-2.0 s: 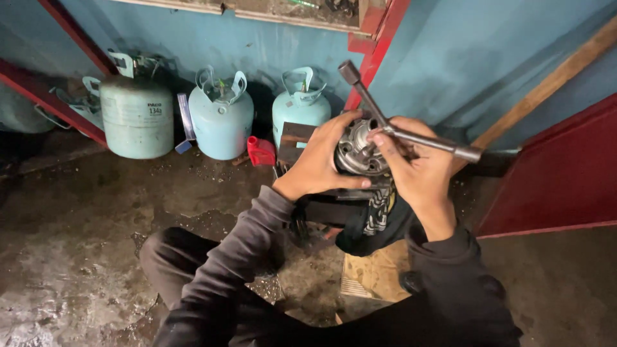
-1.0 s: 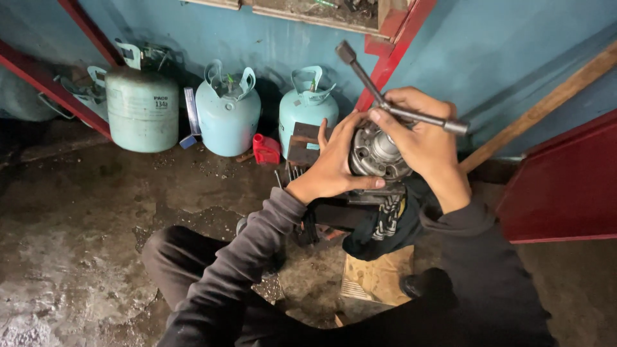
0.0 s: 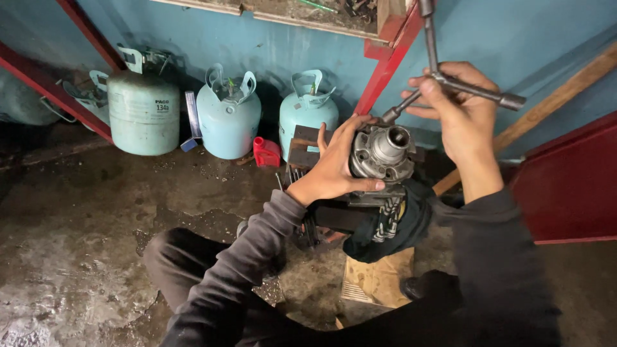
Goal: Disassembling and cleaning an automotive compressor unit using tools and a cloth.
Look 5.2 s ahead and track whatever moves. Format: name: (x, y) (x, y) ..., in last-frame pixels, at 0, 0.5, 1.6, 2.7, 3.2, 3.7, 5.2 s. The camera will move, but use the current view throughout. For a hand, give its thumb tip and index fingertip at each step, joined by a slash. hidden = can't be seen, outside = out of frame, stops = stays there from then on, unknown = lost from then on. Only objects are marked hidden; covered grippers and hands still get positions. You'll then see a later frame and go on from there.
Y-shaped metal socket wrench: (436, 77) (407, 90) (387, 103) (398, 124) (397, 127) (404, 113) (456, 132)
left hand: (381, 190)/(373, 121) (387, 187)/(372, 118) (385, 189)/(367, 120) (384, 188)/(367, 120) (384, 187)/(368, 120) (384, 186)/(369, 118) (384, 184)/(385, 131)
right hand: (424, 86)/(430, 70) (405, 88)/(403, 79) (376, 111)/(379, 89) (385, 124)/(384, 123) (384, 130)/(383, 128) (394, 120)/(401, 99) (434, 140)/(443, 129)

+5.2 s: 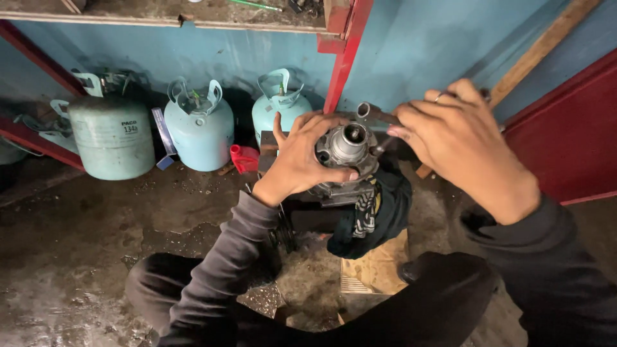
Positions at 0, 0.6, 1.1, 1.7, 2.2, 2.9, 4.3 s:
Y-shaped metal socket wrench: (413, 120) (414, 102) (401, 93) (389, 72) (413, 60) (458, 190) (391, 120)
left hand: (352, 181)/(347, 127) (353, 184)/(350, 127) (352, 183)/(348, 127) (351, 179)/(346, 125) (353, 180)/(347, 126) (299, 145)/(303, 133) (349, 177)/(346, 125)
right hand: (392, 131)/(400, 119) (391, 110)/(403, 103) (379, 103)/(394, 96) (368, 78)/(381, 79) (390, 66)/(408, 71) (446, 192)/(445, 182) (374, 125)/(387, 120)

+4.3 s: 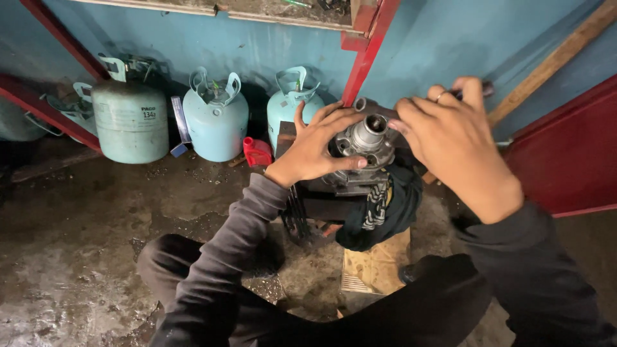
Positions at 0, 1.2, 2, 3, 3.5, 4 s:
Y-shaped metal socket wrench: (410, 114) (377, 114) (375, 84) (414, 66) (423, 86) (420, 93)
left hand: (363, 168)/(364, 119) (362, 171)/(356, 113) (367, 166)/(339, 96) (367, 167)/(343, 97) stops
right hand: (394, 118)/(406, 114) (361, 123)/(368, 111) (358, 88)/(369, 83) (395, 67)/(413, 72) (405, 89)/(420, 92) (408, 98)/(419, 98)

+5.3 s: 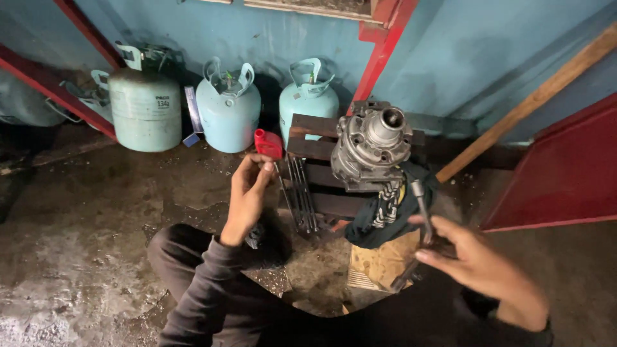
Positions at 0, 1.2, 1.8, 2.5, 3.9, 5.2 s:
Y-shaped metal socket wrench: (427, 236) (404, 185) (406, 183) (406, 183) (406, 183) (464, 174)
long metal bolt: (308, 195) (308, 195) (308, 195) (312, 191) (370, 194) (289, 189)
left hand: (271, 167)/(273, 163) (276, 178)/(272, 167) (271, 182)/(271, 168) (289, 177)/(285, 167) (361, 239)/(365, 237) (277, 234)/(290, 229)
right hand: (420, 258)/(408, 223) (398, 195)/(407, 168) (322, 231)/(323, 230) (320, 226)/(314, 229) (352, 248)/(347, 241) (482, 183)/(489, 178)

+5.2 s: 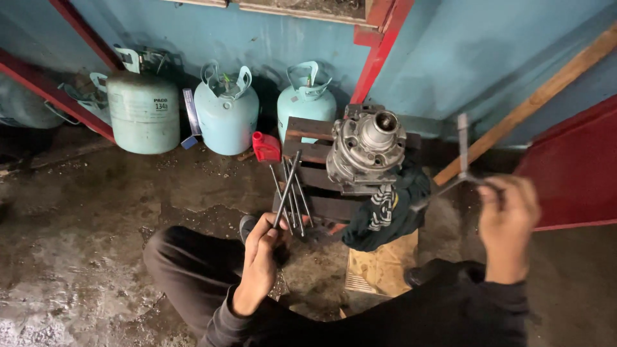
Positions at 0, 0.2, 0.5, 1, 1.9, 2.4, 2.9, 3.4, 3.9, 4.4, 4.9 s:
Y-shaped metal socket wrench: (464, 175) (477, 121) (371, 12) hidden hidden hidden hidden hidden hidden hidden hidden
long metal bolt: (287, 190) (288, 189) (291, 191) (287, 192) (277, 183) (372, 232) (399, 256) (365, 236) (408, 215) (421, 210) (451, 212)
dark cloth with white print: (389, 210) (389, 210) (389, 210) (389, 210) (389, 210) (389, 210) (389, 210) (393, 211) (430, 216) (407, 225) (403, 225)
left hand: (275, 235)/(288, 230) (274, 232)/(288, 228) (278, 233)/(289, 229) (275, 232)/(288, 230) (277, 223)/(289, 220) (358, 268)/(373, 264) (357, 279)/(364, 287) (332, 271)/(339, 278) (366, 250)/(373, 260) (388, 245)/(395, 247) (410, 246)/(414, 245)
right hand: (482, 185)/(489, 180) (500, 129)/(508, 121) (380, 15)/(383, 16) outside outside (381, 265)/(376, 239) (409, 268)/(399, 265) (417, 173)/(423, 163) (515, 222)/(509, 206) (438, 272)/(449, 237) (425, 272)/(429, 262)

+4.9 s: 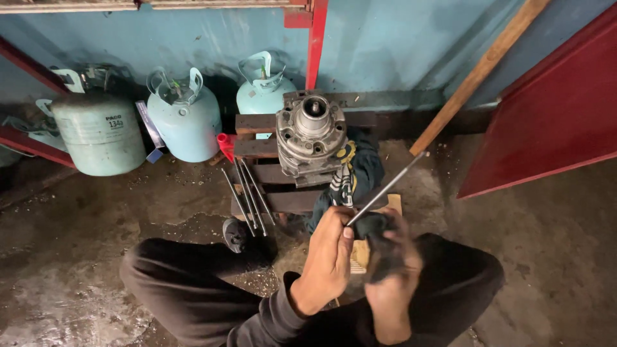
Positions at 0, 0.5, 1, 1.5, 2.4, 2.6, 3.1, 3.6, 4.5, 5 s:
long metal bolt: (386, 189) (405, 202) (419, 216) (411, 211) (415, 223) (409, 220) (400, 207) (375, 204) (370, 194) (357, 227)
dark cloth with white print: (360, 207) (351, 208) (356, 201) (353, 201) (351, 203) (352, 203) (352, 199) (346, 202) (345, 205) (353, 199)
left hand: (351, 230)/(358, 228) (367, 249)/(358, 223) (352, 242)/(361, 217) (341, 253)/(352, 234) (345, 264)/(346, 254) (357, 260)/(359, 254) (353, 241)/(355, 265) (342, 247)/(349, 247) (337, 245)/(337, 252) (339, 252)/(343, 257)
right hand: (380, 251)/(381, 241) (370, 246)/(377, 213) (371, 238)/(375, 216) (379, 236)/(383, 218) (378, 242)/(374, 233) (381, 239)/(377, 228) (393, 223)/(383, 215) (348, 239)/(344, 211) (361, 216)/(340, 204) (396, 192)/(382, 183)

